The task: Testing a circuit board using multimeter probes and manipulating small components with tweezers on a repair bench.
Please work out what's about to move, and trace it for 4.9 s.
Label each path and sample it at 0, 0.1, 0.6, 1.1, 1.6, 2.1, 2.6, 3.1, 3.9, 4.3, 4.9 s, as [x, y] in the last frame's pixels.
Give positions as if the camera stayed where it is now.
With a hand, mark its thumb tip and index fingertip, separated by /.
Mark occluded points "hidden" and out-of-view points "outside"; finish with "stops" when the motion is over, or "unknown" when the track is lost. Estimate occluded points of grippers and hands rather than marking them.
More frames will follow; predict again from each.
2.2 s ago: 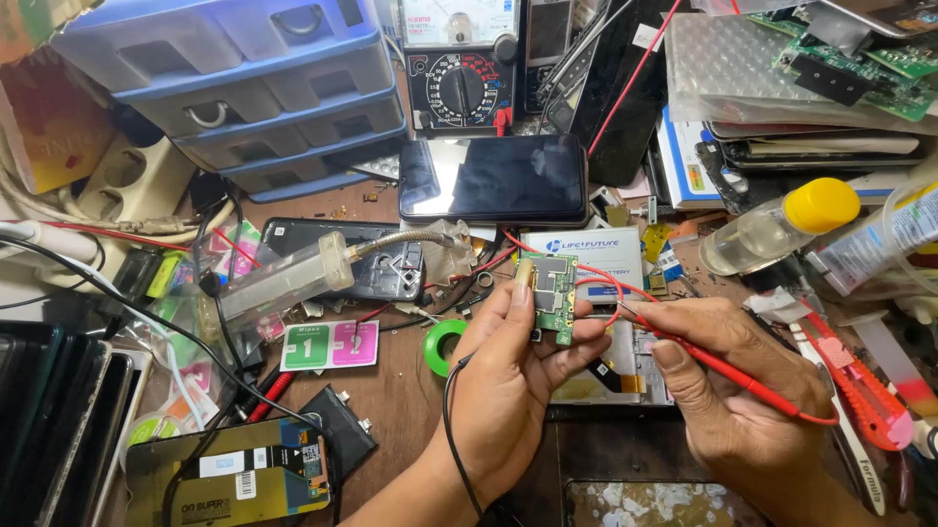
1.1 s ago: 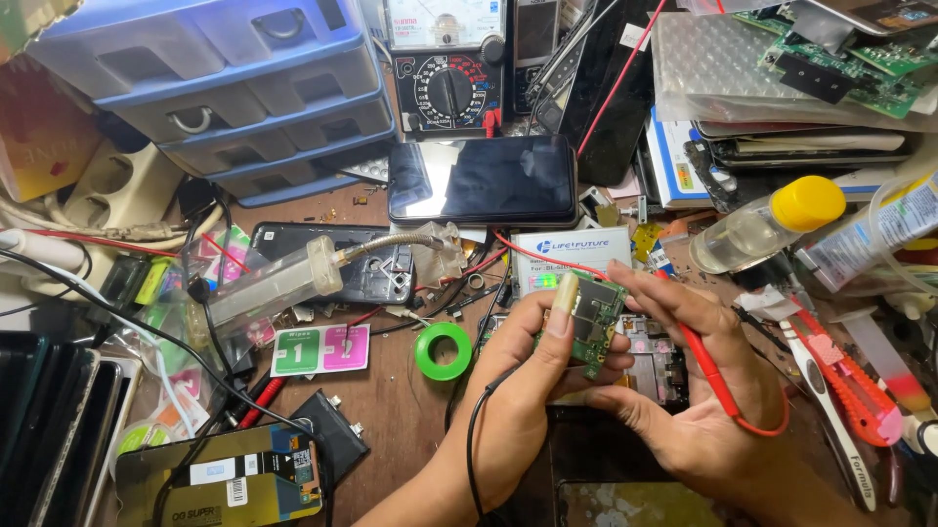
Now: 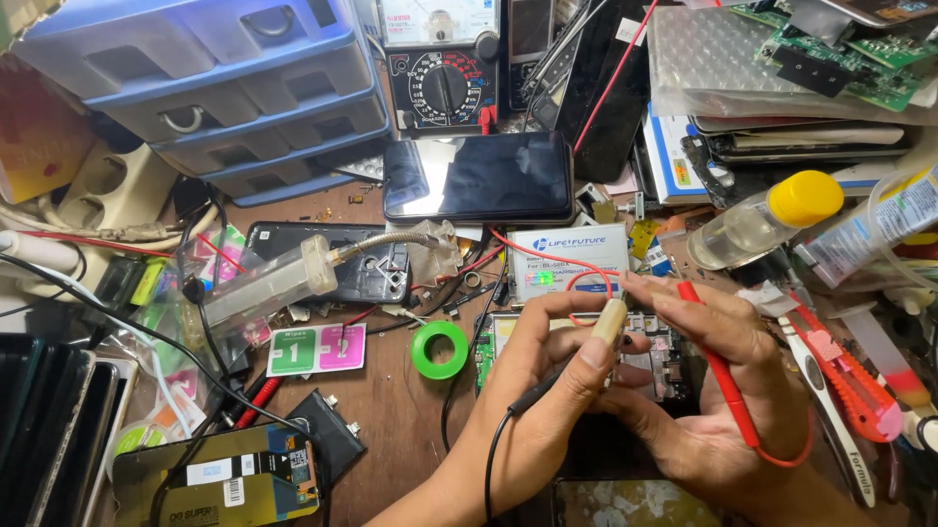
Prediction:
small green circuit board: [613, 334] [616, 340] [597, 334] [610, 344] [593, 336] [622, 366] [627, 366] [651, 337] [647, 315] [653, 317] [653, 322]
red multimeter probe: [720, 366] [709, 363] [695, 349] [718, 355] [703, 350] [750, 348] [769, 326] [791, 306] [788, 302] [801, 310] [806, 328]
black multimeter probe: [539, 391] [531, 392] [479, 382] [488, 384] [491, 382] [556, 404] [534, 395] [515, 348] [436, 488] hidden hidden
left hand: [601, 344]/[606, 309] [595, 343]/[612, 313] [555, 315]/[605, 287] [567, 319]/[615, 301] [551, 308]/[590, 297] [619, 362]/[640, 347] [592, 331]/[609, 315] [583, 310]/[562, 294] [549, 312]/[539, 323] outside/[644, 504] [620, 405]/[580, 386]
right hand: [600, 399]/[632, 291] [603, 398]/[656, 304] [593, 403]/[640, 284] [618, 409]/[656, 303] [601, 408]/[655, 296] [649, 352]/[682, 314] [669, 351]/[697, 306] [703, 319]/[734, 276] [698, 307]/[736, 261] [705, 315]/[747, 267] [711, 331]/[749, 285]

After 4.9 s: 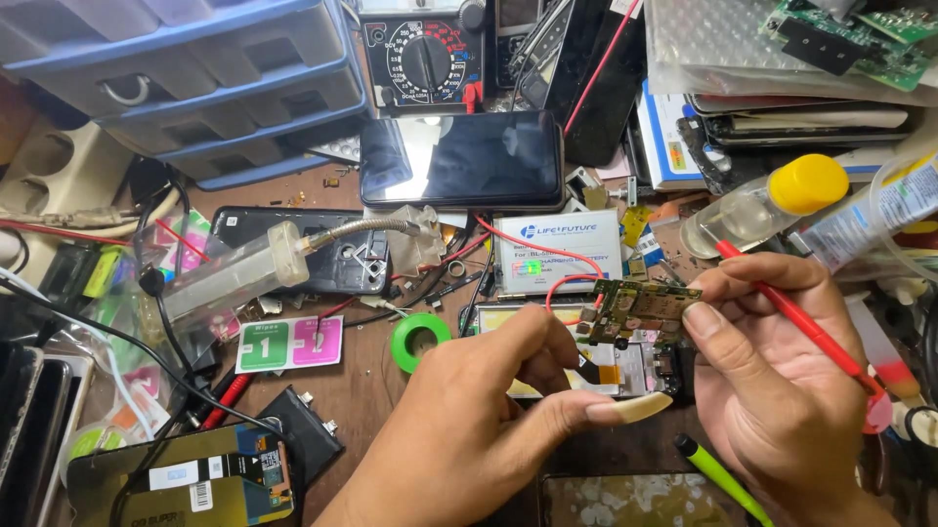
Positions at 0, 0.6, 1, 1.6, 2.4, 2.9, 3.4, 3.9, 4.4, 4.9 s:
small green circuit board: [640, 310] [583, 322] [552, 316] [548, 320] stops
red multimeter probe: [799, 318] [725, 340] [732, 342] [696, 374] [692, 393] [689, 387] [689, 383] stops
left hand: [605, 400]/[563, 380] [557, 316]/[603, 300] [538, 298]/[572, 278] [543, 303]/[568, 279] [550, 306]/[570, 291] [550, 307]/[568, 286] [552, 308]/[571, 282] stops
right hand: [700, 320]/[740, 272] [632, 351]/[653, 312] [689, 326]/[671, 261] [629, 354]/[616, 320] [625, 373]/[617, 332] [620, 367]/[610, 326] [621, 362]/[615, 322] stops

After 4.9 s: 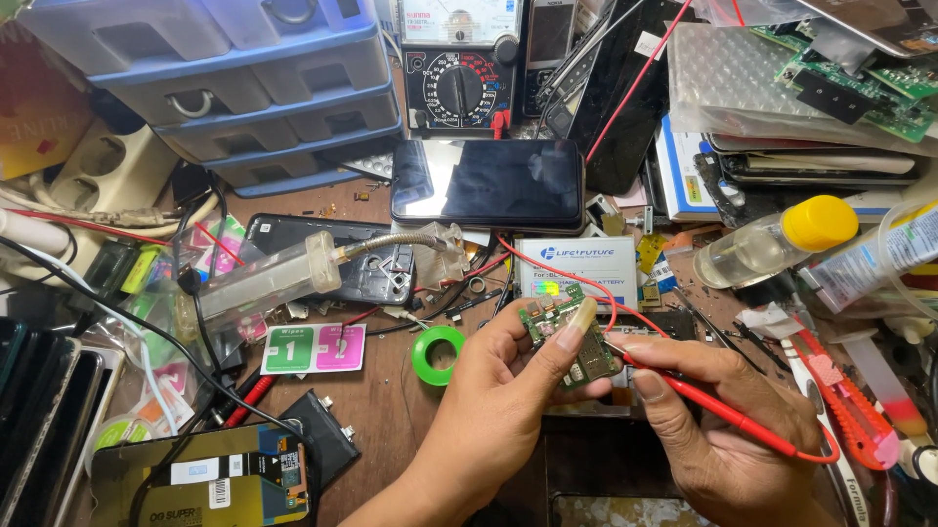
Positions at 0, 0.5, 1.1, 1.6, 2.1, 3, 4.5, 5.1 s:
small green circuit board: [570, 341] [570, 342] [562, 329] [541, 313] [524, 301] [537, 316] [569, 311] [567, 324]
red multimeter probe: [709, 403] [712, 407] [783, 344] [776, 356] [652, 450] stops
metal tweezers: [718, 329] [718, 329] [718, 329] [718, 329] [718, 329] [727, 347] [761, 363] [746, 370]
left hand: [578, 325]/[597, 307] [574, 324]/[594, 301] [561, 315]/[582, 303] [550, 305]/[561, 269] [531, 292]/[542, 270] [545, 302]/[560, 272] [572, 295]/[583, 264] [573, 305]/[581, 275]
right hand: [643, 377]/[635, 342] [645, 378]/[635, 346] [726, 340]/[687, 324] [766, 409]/[740, 380] [808, 460]/[798, 442] [735, 376]/[747, 342] [689, 344]/[689, 337] [668, 350]/[670, 344]

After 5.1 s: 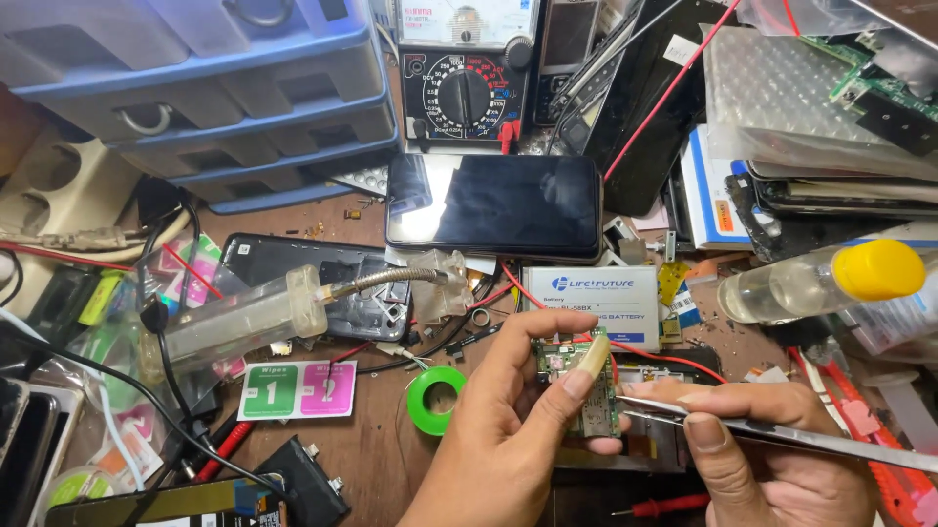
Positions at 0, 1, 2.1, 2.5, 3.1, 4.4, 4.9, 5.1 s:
left hand: [589, 365]/[597, 324] [592, 363]/[604, 330] [592, 368]/[606, 334] [594, 370]/[607, 336] [592, 372]/[605, 337] [596, 381]/[612, 351] [590, 372]/[601, 340] [585, 370]/[596, 335]

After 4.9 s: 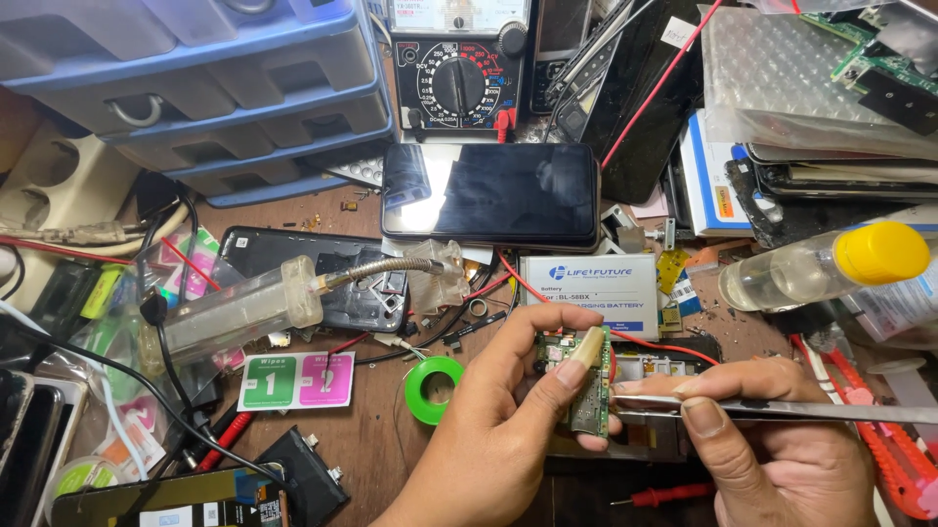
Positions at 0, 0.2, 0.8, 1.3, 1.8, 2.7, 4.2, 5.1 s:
metal tweezers: [772, 408] [774, 429] [772, 407] [767, 402] [773, 415] [784, 477] [773, 486] [768, 466]
left hand: [585, 360]/[597, 327] [580, 357]/[592, 323] [585, 359]/[594, 324] [590, 360]/[596, 327] [582, 356]/[586, 299] [572, 368]/[559, 329] [574, 369]/[549, 334] [575, 372]/[552, 332]
right hand: [691, 396]/[691, 393] [685, 408]/[685, 402] [688, 391]/[687, 386] [683, 391]/[676, 393] [702, 394]/[707, 389] [698, 424]/[687, 387] [694, 432]/[701, 406] [672, 416]/[677, 384]

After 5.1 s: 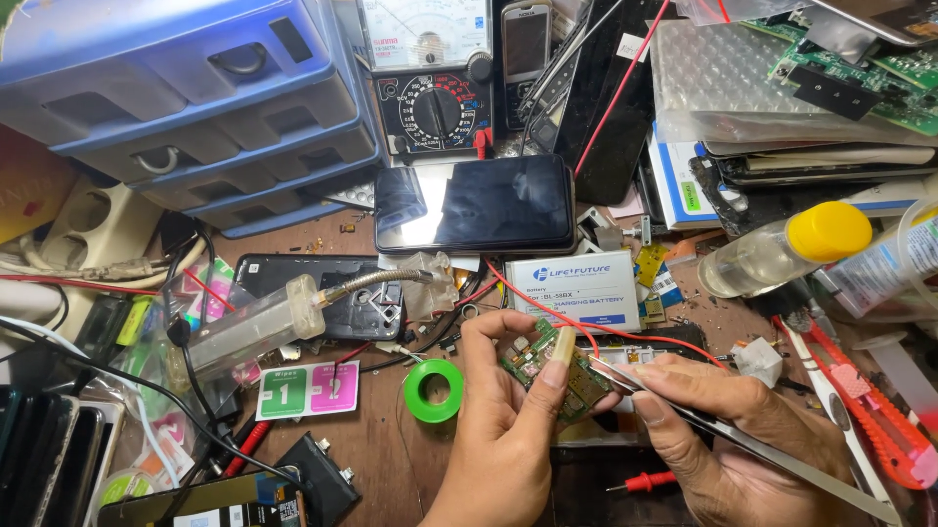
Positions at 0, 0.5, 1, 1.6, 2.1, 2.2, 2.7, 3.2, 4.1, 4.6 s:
metal tweezers: [736, 436] [716, 452] [703, 452] [704, 453] [714, 450] [715, 449] [711, 451] [726, 446] [734, 460] [739, 459]
left hand: [560, 364]/[538, 329] [558, 359]/[536, 329] [560, 356]/[533, 328] [562, 357]/[534, 331] [563, 353]/[536, 330] [564, 354]/[537, 331] [564, 354]/[538, 331] [564, 356]/[541, 328] [563, 355]/[563, 311] [567, 354]/[567, 311]
right hand: [648, 398]/[650, 367] [637, 420]/[640, 379] [631, 430]/[633, 385] [632, 423]/[639, 384] [646, 408]/[652, 376] [645, 410]/[652, 378] [639, 416]/[641, 379] [657, 406]/[668, 371] [677, 428]/[663, 386] [676, 431]/[667, 396]

